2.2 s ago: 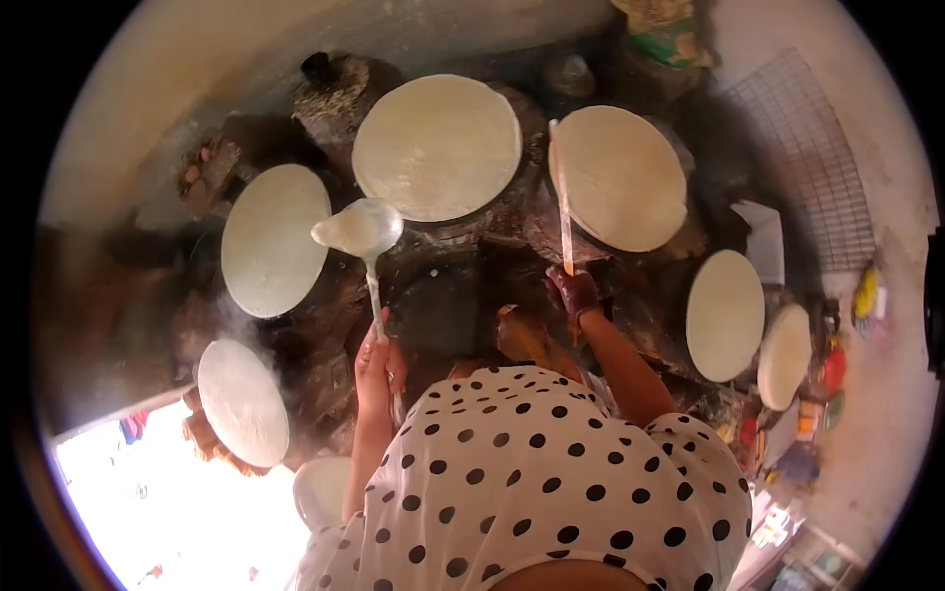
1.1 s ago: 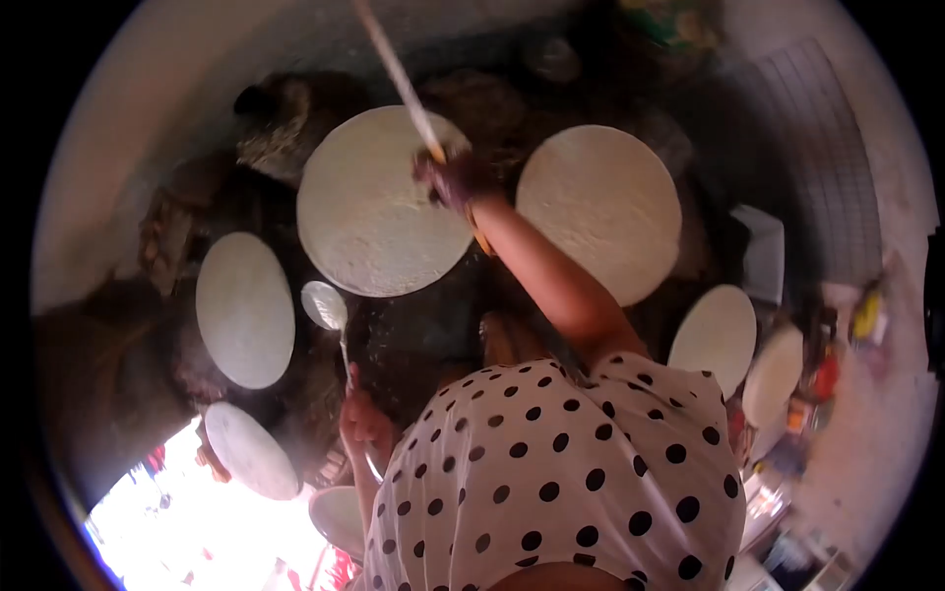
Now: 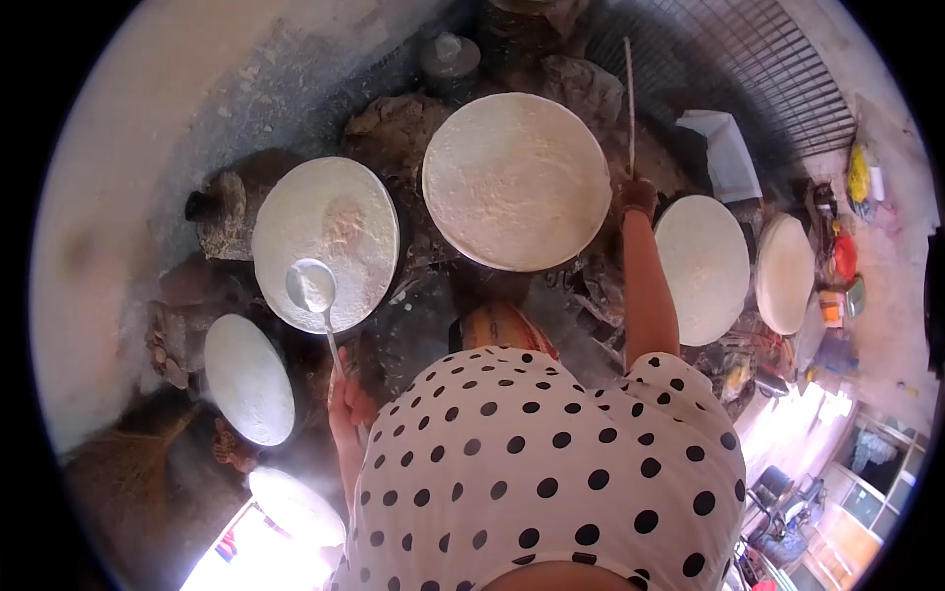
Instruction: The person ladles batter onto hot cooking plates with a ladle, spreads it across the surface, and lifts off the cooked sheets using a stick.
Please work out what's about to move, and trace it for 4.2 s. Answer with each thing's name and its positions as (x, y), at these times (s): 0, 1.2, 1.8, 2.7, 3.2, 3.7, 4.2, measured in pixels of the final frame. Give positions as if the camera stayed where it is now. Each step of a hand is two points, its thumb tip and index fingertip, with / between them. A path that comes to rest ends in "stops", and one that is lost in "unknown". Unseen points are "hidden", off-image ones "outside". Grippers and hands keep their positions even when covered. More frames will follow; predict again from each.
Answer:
metal ladle: (329, 332) (350, 337) (372, 349) (373, 415) (374, 428) (358, 438) (478, 389)
long flat wooden stick: (632, 133) (598, 111) (574, 269) (590, 267) (588, 261) (530, 304) (631, 300)
left hand: (338, 378)/(344, 353) (356, 383)/(362, 359) (372, 391)/(381, 369) (381, 449)/(386, 428) (379, 454)/(383, 436) (381, 479)/(378, 455) (475, 423)/(481, 404)
right hand: (614, 178)/(625, 178) (598, 176)/(608, 181) (588, 317)/(593, 294) (591, 304)/(595, 302) (594, 290)/(595, 288) (527, 323)/(529, 326) (641, 341)/(652, 332)

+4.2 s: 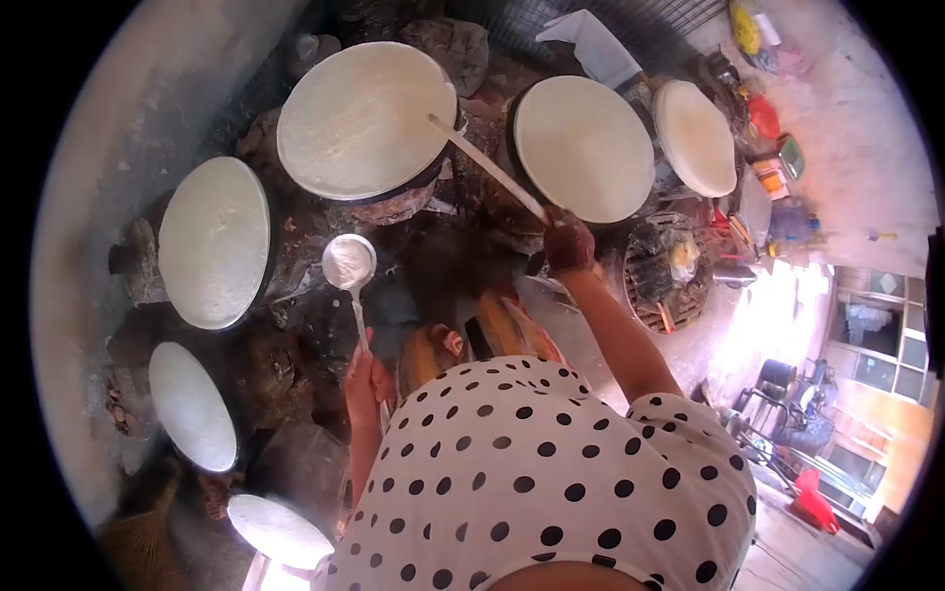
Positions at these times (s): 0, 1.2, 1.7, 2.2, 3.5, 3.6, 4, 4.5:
metal ladle: (359, 315) (435, 269) (469, 230) (547, 191) (567, 193) (544, 190) (494, 181) (471, 169)
long flat wooden stick: (509, 185) (611, 59) (753, 68) (751, 191) (569, 248) (550, 250) (517, 243) (503, 224)
thin round pancake sheet: (585, 148) (623, 126) (698, 106) (703, 137) stops
dark wiping rag: (647, 275) (647, 275) (647, 275) (647, 275) (672, 247) (690, 231) (631, 135) (557, 105)
left hand: (365, 353)/(370, 333) (443, 308)/(444, 289) (474, 270)/(475, 254) (550, 223)/(546, 215) (576, 229)/(561, 216) (554, 229)/(540, 216) (513, 221)/(495, 210) (496, 203)/(477, 197)
right hand: (536, 223)/(548, 212) (649, 95)/(654, 97) (747, 78)/(750, 80) (726, 182)/(721, 186) (682, 240)/(685, 229) (703, 222)/(707, 215) (640, 139)/(642, 132) (560, 121)/(555, 115)

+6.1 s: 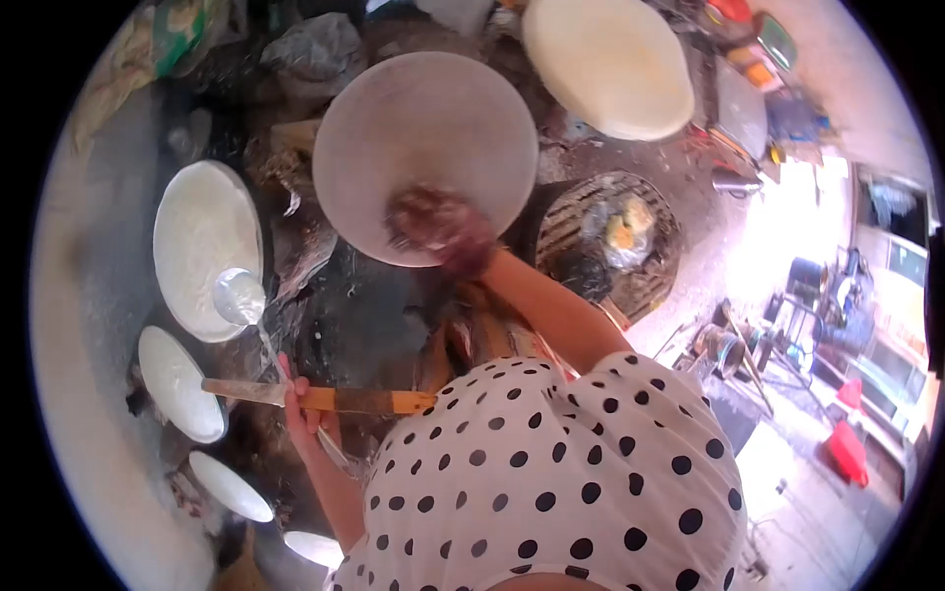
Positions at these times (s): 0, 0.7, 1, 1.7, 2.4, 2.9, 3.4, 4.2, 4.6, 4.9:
metal ladle: (267, 343) (307, 399) (402, 506) (469, 512) outside (428, 590) (352, 434) (442, 141) (310, 119) (273, 221)
long flat wooden stick: (314, 397) (320, 437) (341, 477) (437, 521) outside (416, 557) (435, 384) (543, 211) (505, 184) (459, 159)
left hand: (288, 388)/(284, 359) (350, 424)/(336, 400) (414, 511)/(406, 501) (476, 511)/(475, 506) outside outside/(436, 585) (345, 448)/(347, 424) (445, 166)/(442, 146) (326, 170)/(317, 141) (282, 264)/(284, 234)
right hand: (422, 228)/(409, 208) (410, 420)/(399, 409) (369, 468)/(374, 464) (432, 518)/(428, 513) outside (434, 545)/(416, 552) (503, 398)/(489, 386) (561, 266)/(562, 242) (488, 226)/(500, 207) (461, 215)/(480, 201)

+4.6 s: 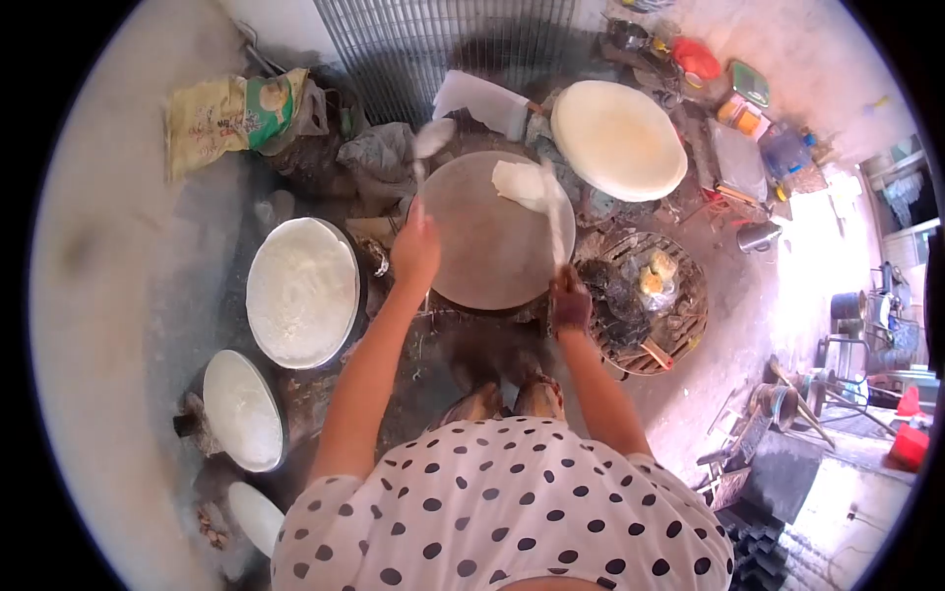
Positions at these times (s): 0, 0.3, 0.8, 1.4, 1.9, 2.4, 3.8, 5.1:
metal ladle: (421, 185) (388, 255) (365, 334) (376, 358) (390, 378) (402, 380) (417, 427) (374, 464)
long flat wooden stick: (558, 244) (522, 228) (510, 213) (542, 206) (524, 203) (493, 223) (508, 253) (543, 292)
left hand: (433, 222)/(424, 202) (393, 286)/(394, 268) (369, 361)/(374, 346) (381, 389)/(386, 371) (398, 409)/(400, 389) (409, 412)/(411, 393) (426, 449)/(426, 434) (385, 491)/(384, 471)
right hand: (548, 276)/(556, 263) (527, 270)/(540, 261) (523, 251)/(529, 245) (557, 235)/(555, 223) (544, 229)/(539, 216) (531, 238)/(528, 223) (551, 254)/(542, 243) (540, 323)/(543, 322)

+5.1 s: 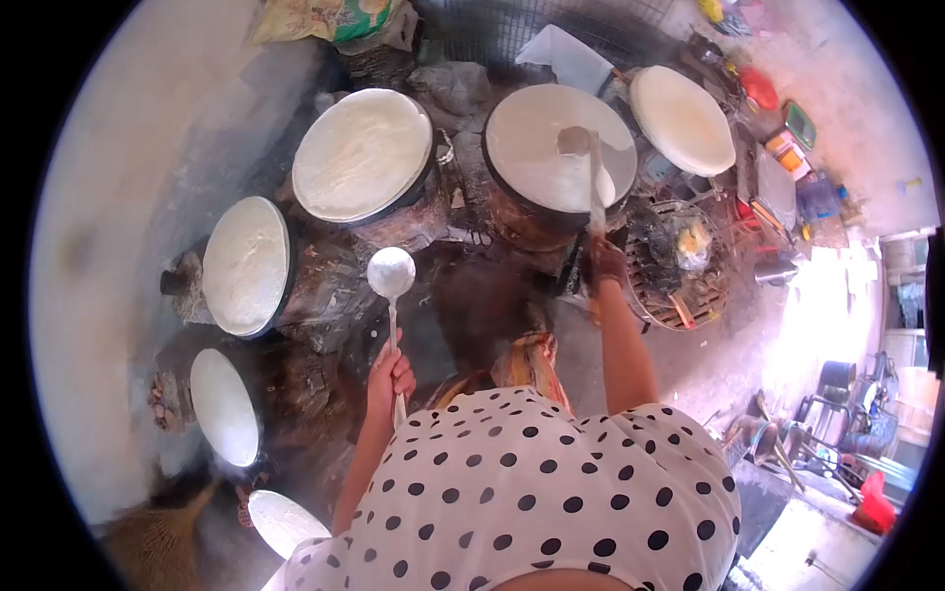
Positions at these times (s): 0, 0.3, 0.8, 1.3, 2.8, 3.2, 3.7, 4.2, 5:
metal ladle: (393, 318) (426, 289) (479, 248) (481, 249) (540, 168) (498, 209) (324, 298) (292, 305) (475, 192)
long flat wooden stick: (596, 214) (595, 218) (621, 204) (612, 188) (597, 200) (619, 206) (412, 189) (296, 182) (749, 158)
thin round pancake sheet: (362, 154) (362, 154) (362, 154) (362, 154) (362, 154) (362, 154) (362, 154) (353, 147) (685, 106)
left hand: (395, 352)/(400, 332) (427, 325)/(432, 307) (478, 284)/(482, 266) (477, 282)/(482, 265) (532, 177)/(544, 172) (490, 232)/(501, 223) (339, 328)/(341, 313) (297, 327)/(304, 313) (473, 218)/(477, 203)
right hand: (587, 241)/(587, 245) (607, 251)/(604, 256) (619, 223)/(620, 226) (607, 212)/(610, 201) (609, 216)/(600, 206) (618, 248)/(619, 237) (450, 208)/(454, 206) (325, 176)/(336, 166) (722, 153)/(716, 153)

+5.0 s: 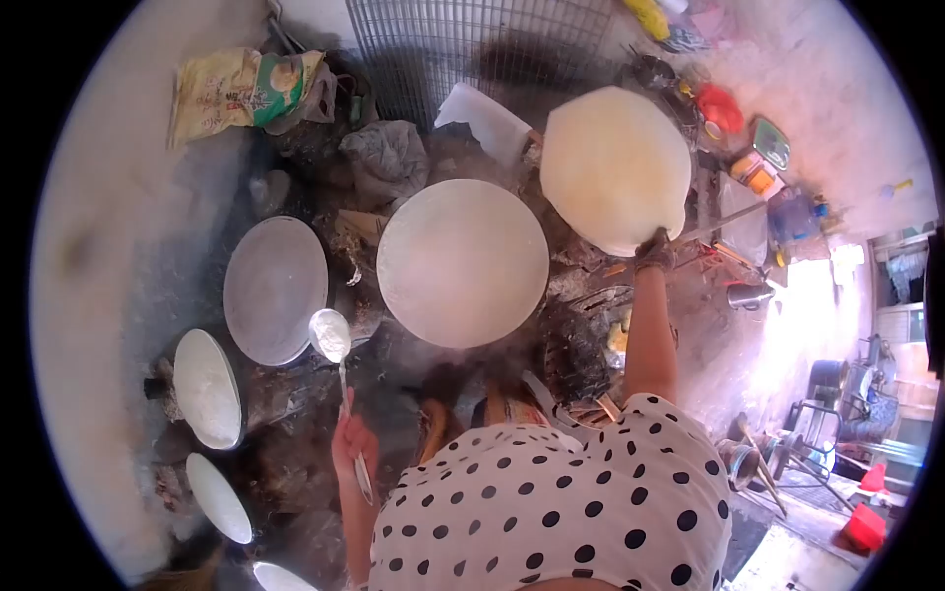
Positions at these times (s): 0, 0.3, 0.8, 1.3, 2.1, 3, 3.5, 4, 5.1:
metal ladle: (344, 384) (348, 410) (391, 582) outside outside (321, 581) (230, 348) (257, 273) (205, 400)
long flat wooden stick: (697, 232) (697, 238) (358, 387) (413, 589) outside (346, 535) (348, 300) (320, 270) (290, 271)
left hand: (343, 416)/(349, 392) (349, 442)/(354, 419) (408, 590)/(395, 583) outside outside outside/(335, 581) (241, 368)/(242, 354) (263, 287)/(270, 284) (210, 422)/(214, 408)
right hand: (661, 229)/(653, 230) (649, 235)/(643, 234) (382, 445)/(381, 444) (412, 584)/(408, 581) outside (389, 534)/(368, 533) (397, 336)/(381, 321) (340, 312)/(343, 294) (309, 293)/(313, 280)

